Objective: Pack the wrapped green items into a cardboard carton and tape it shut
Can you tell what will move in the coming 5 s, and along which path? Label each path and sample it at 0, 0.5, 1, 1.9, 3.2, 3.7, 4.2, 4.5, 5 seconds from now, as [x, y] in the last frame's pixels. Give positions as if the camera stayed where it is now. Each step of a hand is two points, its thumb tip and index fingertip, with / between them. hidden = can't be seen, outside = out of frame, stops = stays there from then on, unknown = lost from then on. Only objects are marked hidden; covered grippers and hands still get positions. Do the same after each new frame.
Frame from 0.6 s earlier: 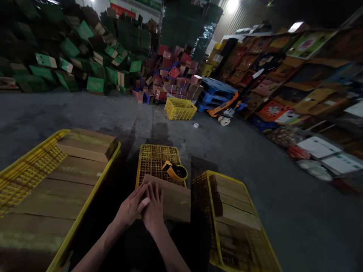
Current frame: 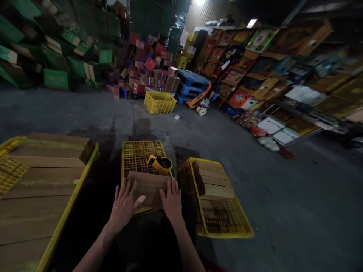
taped brown cardboard carton: [149, 190] [150, 192] [152, 190] [152, 190] [157, 183] stops
left hand: [142, 197]/[137, 181] [155, 202]/[153, 187] [157, 199]/[153, 182] [134, 192]/[130, 179] [144, 204]/[150, 183] [150, 196]/[154, 183] [155, 198]/[159, 182] [155, 195]/[159, 182] [165, 198]/[166, 173]
right hand: [161, 189]/[167, 179] [175, 196]/[175, 187] [170, 189]/[174, 182] [171, 197]/[174, 188] [148, 201]/[148, 183] [165, 200]/[161, 186] [166, 206]/[164, 189] [161, 189]/[160, 175] [164, 186]/[164, 172]

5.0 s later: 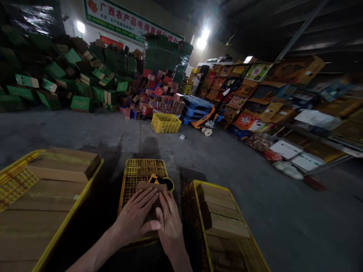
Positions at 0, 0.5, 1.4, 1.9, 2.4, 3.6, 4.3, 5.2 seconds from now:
left hand: [159, 222]/[161, 193] [149, 224]/[149, 193] [131, 227]/[140, 218] [131, 230]/[142, 214] [135, 218]/[143, 213] [161, 226]/[163, 200] [148, 215]/[152, 209] [125, 207]/[133, 199]
right hand: [159, 208]/[160, 193] [162, 212]/[163, 201] [137, 200]/[132, 197] [146, 230]/[146, 209] [171, 208]/[164, 200] [172, 204]/[163, 196] [161, 203]/[156, 196] [133, 212]/[130, 198]

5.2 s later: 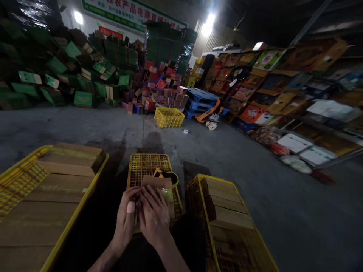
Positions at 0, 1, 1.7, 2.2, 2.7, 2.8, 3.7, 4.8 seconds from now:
taped brown cardboard carton: [156, 199] [162, 201] [149, 207] [146, 206] [148, 205] [147, 206] [147, 205] [146, 209]
left hand: [132, 200]/[139, 193] [131, 202]/[136, 194] [126, 224]/[126, 206] [149, 229]/[147, 209] [134, 220]/[136, 204] [134, 222]/[136, 205] [119, 224]/[124, 206] [136, 220]/[141, 205]
right hand: [139, 205]/[136, 192] [150, 207]/[158, 188] [138, 226]/[140, 209] [152, 224]/[156, 208] [151, 224]/[157, 208] [151, 224]/[157, 208] [122, 222]/[126, 207] [155, 213]/[158, 201]

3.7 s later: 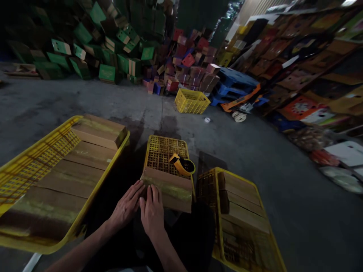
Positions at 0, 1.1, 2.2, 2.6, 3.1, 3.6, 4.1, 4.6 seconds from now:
left hand: [140, 199]/[145, 185] [156, 201]/[161, 188] [173, 208]/[178, 194] [172, 205]/[178, 193] [171, 206]/[176, 197] [168, 207]/[174, 202] [157, 202]/[161, 195] [159, 201]/[164, 194]
right hand: [143, 199]/[147, 186] [174, 198]/[177, 188] [197, 190]/[188, 190] [191, 212]/[190, 201] [180, 217]/[184, 204] [173, 212]/[173, 199] [174, 210]/[176, 200] [166, 206]/[167, 195]

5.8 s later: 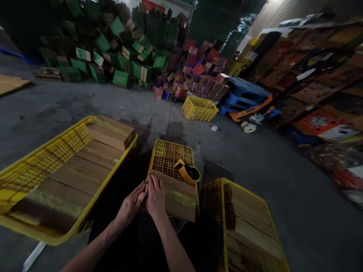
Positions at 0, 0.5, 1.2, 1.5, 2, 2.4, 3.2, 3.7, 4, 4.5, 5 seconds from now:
left hand: [143, 194]/[147, 185] [145, 202]/[146, 186] [184, 215]/[191, 202] [186, 215]/[193, 202] [185, 214]/[191, 204] [171, 218]/[176, 203] [156, 207]/[158, 191] [155, 208]/[153, 185] [147, 202]/[149, 184] [150, 204]/[150, 186] [163, 211]/[168, 195]
right hand: [149, 187]/[147, 175] [149, 187]/[148, 178] [195, 207]/[194, 197] [194, 225]/[194, 211] [188, 224]/[187, 212] [182, 221]/[183, 209] [161, 207]/[165, 195] [160, 207]/[161, 194] [154, 200]/[154, 187] [162, 199]/[163, 188] [188, 210]/[189, 198]

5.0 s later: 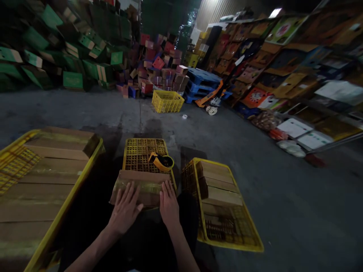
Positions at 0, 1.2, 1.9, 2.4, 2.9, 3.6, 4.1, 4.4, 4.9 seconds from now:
taped brown cardboard carton: [142, 189] [143, 189] [145, 186] [145, 189] [149, 186] [152, 184] [153, 185] [155, 183] [155, 182]
left hand: [138, 202]/[139, 186] [137, 205]/[142, 191] [128, 190]/[131, 179] [127, 190]/[121, 176] [126, 186]/[127, 177] [139, 209]/[145, 188] [140, 201]/[147, 187] [149, 202]/[154, 184] [145, 190]/[150, 174]
right hand: [161, 193]/[162, 182] [163, 205]/[162, 195] [133, 192]/[135, 180] [164, 194]/[167, 187] [165, 199]/[177, 182] [141, 205]/[141, 184] [171, 200]/[168, 184] [165, 200]/[164, 185] [159, 190]/[155, 178]

